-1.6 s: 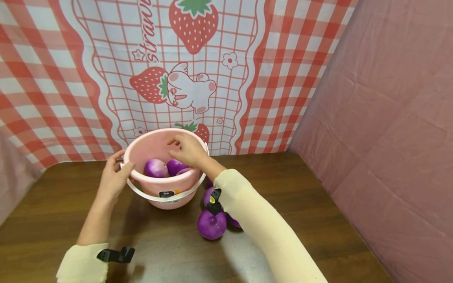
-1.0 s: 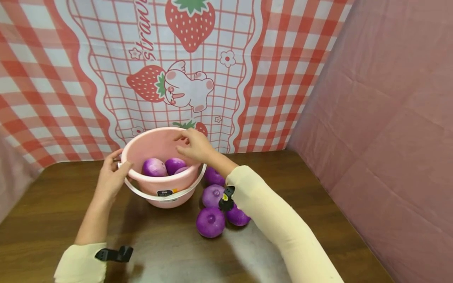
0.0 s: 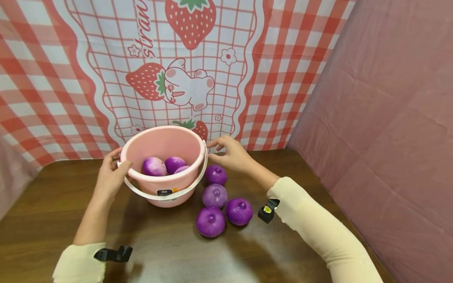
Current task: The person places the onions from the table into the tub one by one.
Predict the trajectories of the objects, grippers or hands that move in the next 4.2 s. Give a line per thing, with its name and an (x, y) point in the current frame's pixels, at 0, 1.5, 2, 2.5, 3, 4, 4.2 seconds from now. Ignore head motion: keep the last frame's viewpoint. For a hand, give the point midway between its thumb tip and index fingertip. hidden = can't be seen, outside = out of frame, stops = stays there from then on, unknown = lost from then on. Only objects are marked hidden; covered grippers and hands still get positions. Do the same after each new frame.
purple onion: (239, 211) (239, 211) (240, 211) (240, 210) (244, 204) (239, 193) (237, 189)
right hand: (212, 151) (237, 200) (237, 209) (237, 210) (241, 202) (237, 191) (235, 188)

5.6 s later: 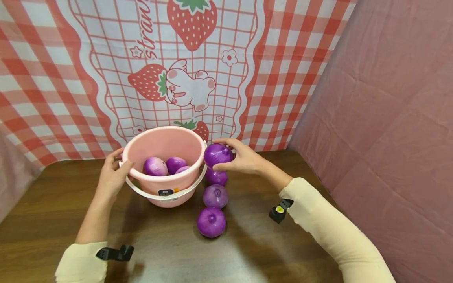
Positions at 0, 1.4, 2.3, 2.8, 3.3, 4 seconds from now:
purple onion: (218, 156) (185, 141) (172, 137) (166, 137) (160, 138) (160, 145)
right hand: (218, 155) (184, 137) (172, 134) (167, 134) (160, 135) (160, 142)

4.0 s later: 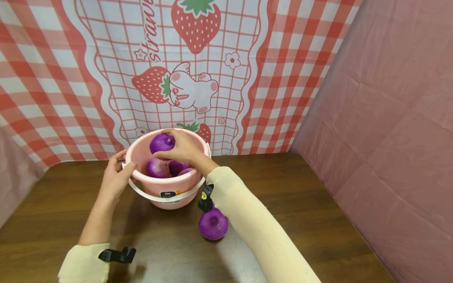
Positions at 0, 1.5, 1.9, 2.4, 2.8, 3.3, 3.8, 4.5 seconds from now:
purple onion: (163, 146) (170, 162) stops
right hand: (163, 143) (165, 153) (169, 148) (185, 137) (198, 134) (211, 135) (221, 142) (227, 158)

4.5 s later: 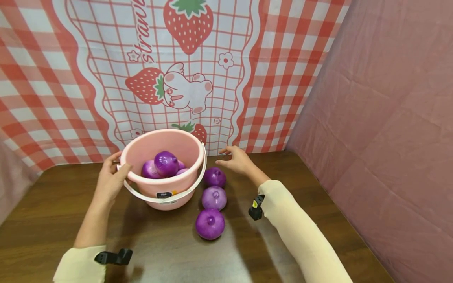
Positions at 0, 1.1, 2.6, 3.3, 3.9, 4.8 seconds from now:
purple onion: (214, 178) (215, 177) (219, 174) (226, 163) (225, 148) (218, 135)
right hand: (222, 157) (224, 173) (225, 171) (233, 161) (232, 147) (226, 133)

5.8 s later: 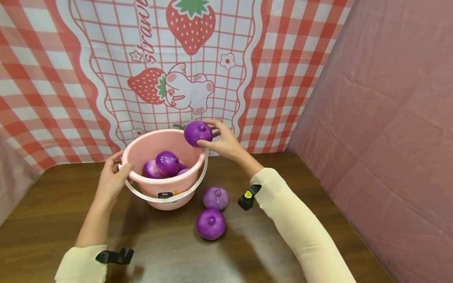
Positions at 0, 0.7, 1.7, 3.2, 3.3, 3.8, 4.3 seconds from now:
purple onion: (198, 134) (184, 137) (168, 138) (147, 149) (147, 149) (147, 150) (144, 162)
right hand: (205, 132) (191, 134) (174, 135) (152, 147) stops

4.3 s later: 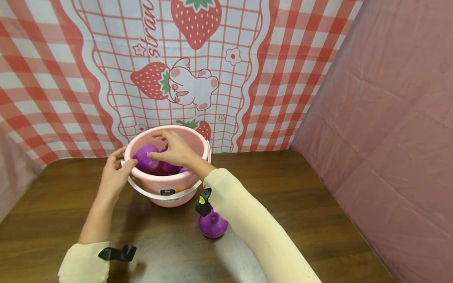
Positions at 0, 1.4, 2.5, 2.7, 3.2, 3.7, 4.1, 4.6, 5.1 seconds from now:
right hand: (156, 146) (163, 141) (177, 138) (182, 137) (192, 135) (204, 136) (213, 140) (221, 150) (227, 163)

